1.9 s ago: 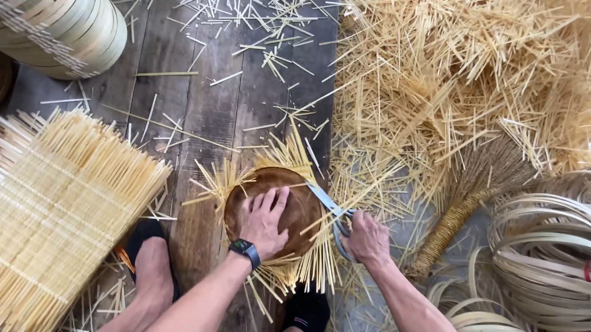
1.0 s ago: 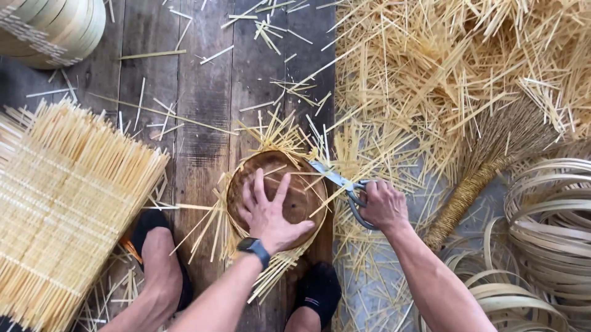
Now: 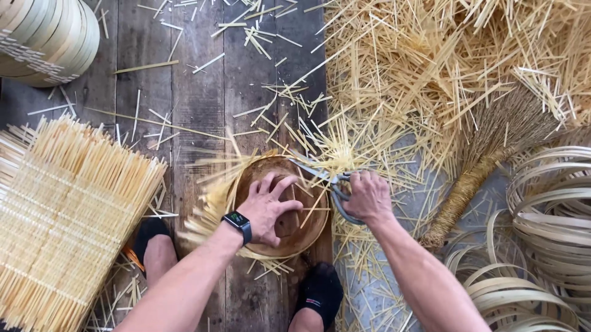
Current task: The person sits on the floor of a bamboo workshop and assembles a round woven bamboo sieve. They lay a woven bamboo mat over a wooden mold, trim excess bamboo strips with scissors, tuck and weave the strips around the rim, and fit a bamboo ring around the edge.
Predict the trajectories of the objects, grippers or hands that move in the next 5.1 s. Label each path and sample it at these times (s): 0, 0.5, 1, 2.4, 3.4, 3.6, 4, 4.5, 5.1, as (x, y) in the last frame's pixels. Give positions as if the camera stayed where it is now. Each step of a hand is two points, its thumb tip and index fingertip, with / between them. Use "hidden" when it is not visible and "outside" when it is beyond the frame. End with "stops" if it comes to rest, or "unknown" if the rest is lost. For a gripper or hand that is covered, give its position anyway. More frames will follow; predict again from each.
large metal scissors: (332, 182) (344, 187) (344, 181) (338, 186) (344, 179) (378, 171) (345, 188) (380, 198) (357, 203)
round wooden mold: (280, 207) (276, 208) (278, 208) (285, 207) (281, 212) (280, 209) (286, 207) (285, 208) (283, 220)
round woven bamboo sieve: (280, 207) (286, 211) (282, 214) (341, 193) (316, 215) (314, 211) (380, 210) (323, 205) (260, 229)
left hand: (274, 246)/(298, 208) (284, 229)/(288, 175) (272, 234)/(306, 189) (309, 222)/(292, 172) (280, 244)/(306, 196) (293, 242)/(306, 190) (311, 222)/(287, 172) (289, 158)/(279, 148) (310, 177)/(297, 172)
right hand: (346, 191)/(359, 181) (352, 194)/(360, 184) (348, 196)/(358, 190) (354, 197)/(368, 175) (359, 191)/(365, 197) (371, 187)/(383, 187) (349, 203)/(368, 193) (381, 229)/(395, 216) (328, 207)/(332, 202)

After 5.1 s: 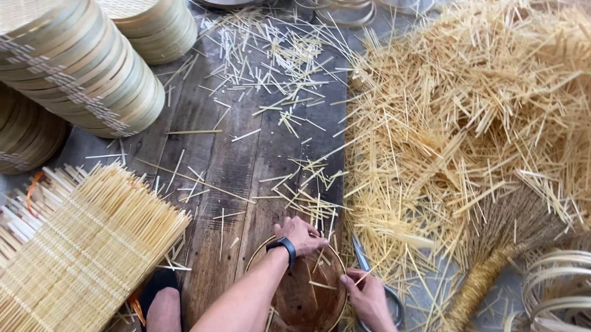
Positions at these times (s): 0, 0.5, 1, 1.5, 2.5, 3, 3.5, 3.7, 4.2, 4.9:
round wooden mold: (296, 286) (294, 288) (293, 282) (293, 284) (311, 283) (357, 305) (353, 287) (302, 277) (287, 269) (292, 264)
round woven bamboo sieve: (296, 286) (284, 298) (282, 302) (274, 331) hidden (211, 321) (142, 71) stops
left hand: (327, 245)/(316, 238) (321, 237)/(312, 237) (265, 251)/(260, 251) (250, 289)/(252, 285) (271, 316)/(273, 275) (222, 287)/(227, 289) (263, 226)/(261, 228) (258, 266)/(267, 267) (144, 288)/(116, 268) (142, 264)/(146, 246)
right hand: (342, 278)/(347, 274) (342, 276)/(346, 278) (344, 283)/(345, 288) (337, 300)/(334, 300) (312, 287)/(311, 275) (401, 311)/(374, 285) (364, 321)/(344, 306) (345, 285)/(322, 272) (317, 298)/(308, 291) (338, 295)/(328, 299)

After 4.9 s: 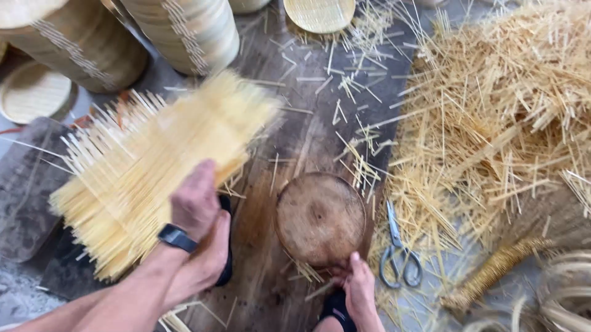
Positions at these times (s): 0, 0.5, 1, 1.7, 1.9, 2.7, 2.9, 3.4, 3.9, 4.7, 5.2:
woven bamboo mat: (171, 166) (313, 212) (317, 207) (320, 209) (319, 208) (319, 210) (316, 204) (337, 135) (180, 168) stops
woven bamboo mat: hidden hidden hidden hidden hidden hidden hidden (315, 206) (299, 216) (319, 215) (318, 212)
left hand: (214, 180)/(220, 166) (296, 265)/(308, 243) (294, 262)/(306, 240) (288, 255)/(304, 235) (292, 256)/(307, 235) (304, 257)/(320, 221) (299, 257)/(308, 234) (253, 160)/(259, 155) (182, 176)/(160, 144) (301, 226)/(280, 195) (302, 225)/(282, 193)
right hand: (359, 254)/(346, 257) (390, 249)/(379, 246) (393, 245)/(382, 242) (396, 248)/(385, 245) (403, 251)/(392, 249) (405, 272)/(410, 270) (399, 279)/(413, 277) (388, 281)/(408, 285) (344, 242)/(387, 230) (344, 241)/(373, 230) (346, 241)/(371, 234)

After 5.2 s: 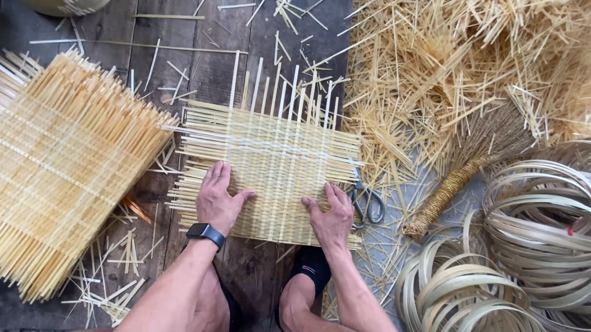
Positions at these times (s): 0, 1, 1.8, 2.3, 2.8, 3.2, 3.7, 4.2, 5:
woven bamboo mat: (270, 175) (265, 168) (275, 162) (276, 160) (277, 162) (287, 168) (279, 170) stops
bamboo ring: hidden hidden outside (579, 324) (544, 304) outside (338, 176) (296, 158) (284, 177)
left hand: (254, 194)/(224, 164) (263, 228)/(280, 193) (278, 228)/(292, 188) (279, 228)/(289, 188) (281, 226)/(292, 187) (303, 217)/(301, 180) (256, 145)/(273, 153) (220, 135)/(233, 145) (238, 160)/(231, 155)
right hand: (304, 201)/(329, 186) (278, 171)/(290, 123) outside outside/(532, 331) outside/(528, 331) outside (426, 148)/(402, 161) (356, 155)/(356, 149) (335, 175)/(338, 169)

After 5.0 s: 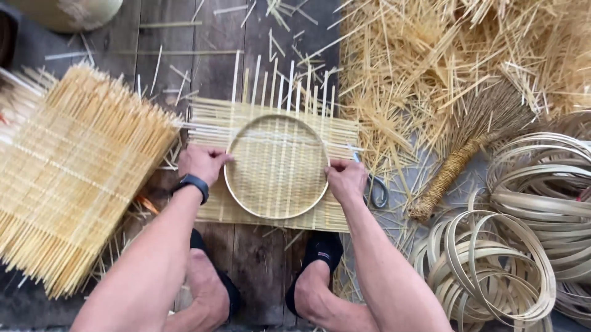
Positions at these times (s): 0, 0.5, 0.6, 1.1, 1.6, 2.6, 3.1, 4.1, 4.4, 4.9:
large metal scissors: (371, 183) (371, 183) (371, 183) (371, 183) (371, 183) (371, 183) (371, 183) (346, 173) (356, 191) (356, 187)
woven bamboo mat: (275, 166) (275, 166) (275, 166) (275, 166) (271, 152) (273, 153) (271, 164) (268, 160) (270, 160) (279, 159)
bamboo ring: (277, 167) (277, 160) (278, 164) (273, 164) (274, 158) (273, 156) (271, 164) (273, 160) (275, 158) (278, 157)
left hand: (230, 151)/(223, 147) (232, 152)/(224, 149) (232, 153)/(224, 150) (227, 144)/(222, 141) (273, 110)/(274, 114) (281, 99)/(269, 111) (253, 115)/(244, 136) (278, 196)/(293, 146) (282, 199)/(297, 157) (290, 179)/(272, 132)
right hand: (328, 163)/(331, 157) (326, 161)/(330, 157) (326, 160)/(331, 156) (319, 158)/(328, 147) (243, 206)/(249, 170) (310, 112)/(310, 129) (313, 125)/(311, 133) (348, 200)/(359, 189) (341, 213)/(348, 203) (356, 201)/(369, 197)

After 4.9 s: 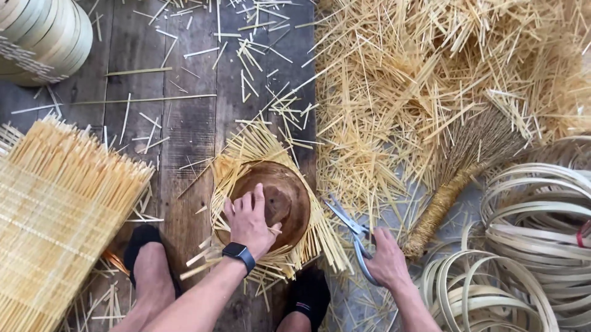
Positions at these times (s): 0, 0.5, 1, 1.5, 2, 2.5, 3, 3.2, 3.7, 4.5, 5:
large metal scissors: (356, 231) (343, 205) (322, 202) (327, 201) (318, 196) (322, 196) (325, 201) (312, 195) (318, 200) (319, 199) (325, 203)
round wooden mold: (266, 208) (268, 211) (269, 223) (262, 224) (270, 221) (266, 222) (261, 227) stops
woven bamboo mat: (268, 210) (269, 215) (269, 226) (262, 226) (266, 223) (262, 223) (259, 226) stops
bamboo ring: (266, 208) (268, 211) (269, 223) (262, 224) (270, 221) (266, 222) (261, 227) stops
left hand: (281, 231)/(259, 183) (262, 233)/(280, 191) (255, 238)/(287, 201) (254, 233)/(289, 211) (292, 225)/(256, 194) (281, 246)/(274, 199) (275, 245)/(263, 195) (276, 241)/(268, 192) (266, 250)/(280, 205) (275, 257)/(284, 226) (282, 256)/(274, 206)
right hand: (357, 247)/(371, 241) (341, 215)/(359, 212) (333, 205)/(350, 204) (341, 204)/(352, 201) (329, 206)/(346, 189) (347, 215)/(348, 194) (336, 204)/(342, 195) (333, 214)/(340, 197) (334, 207)/(341, 203) (337, 210)/(342, 199) (338, 207)/(349, 201)

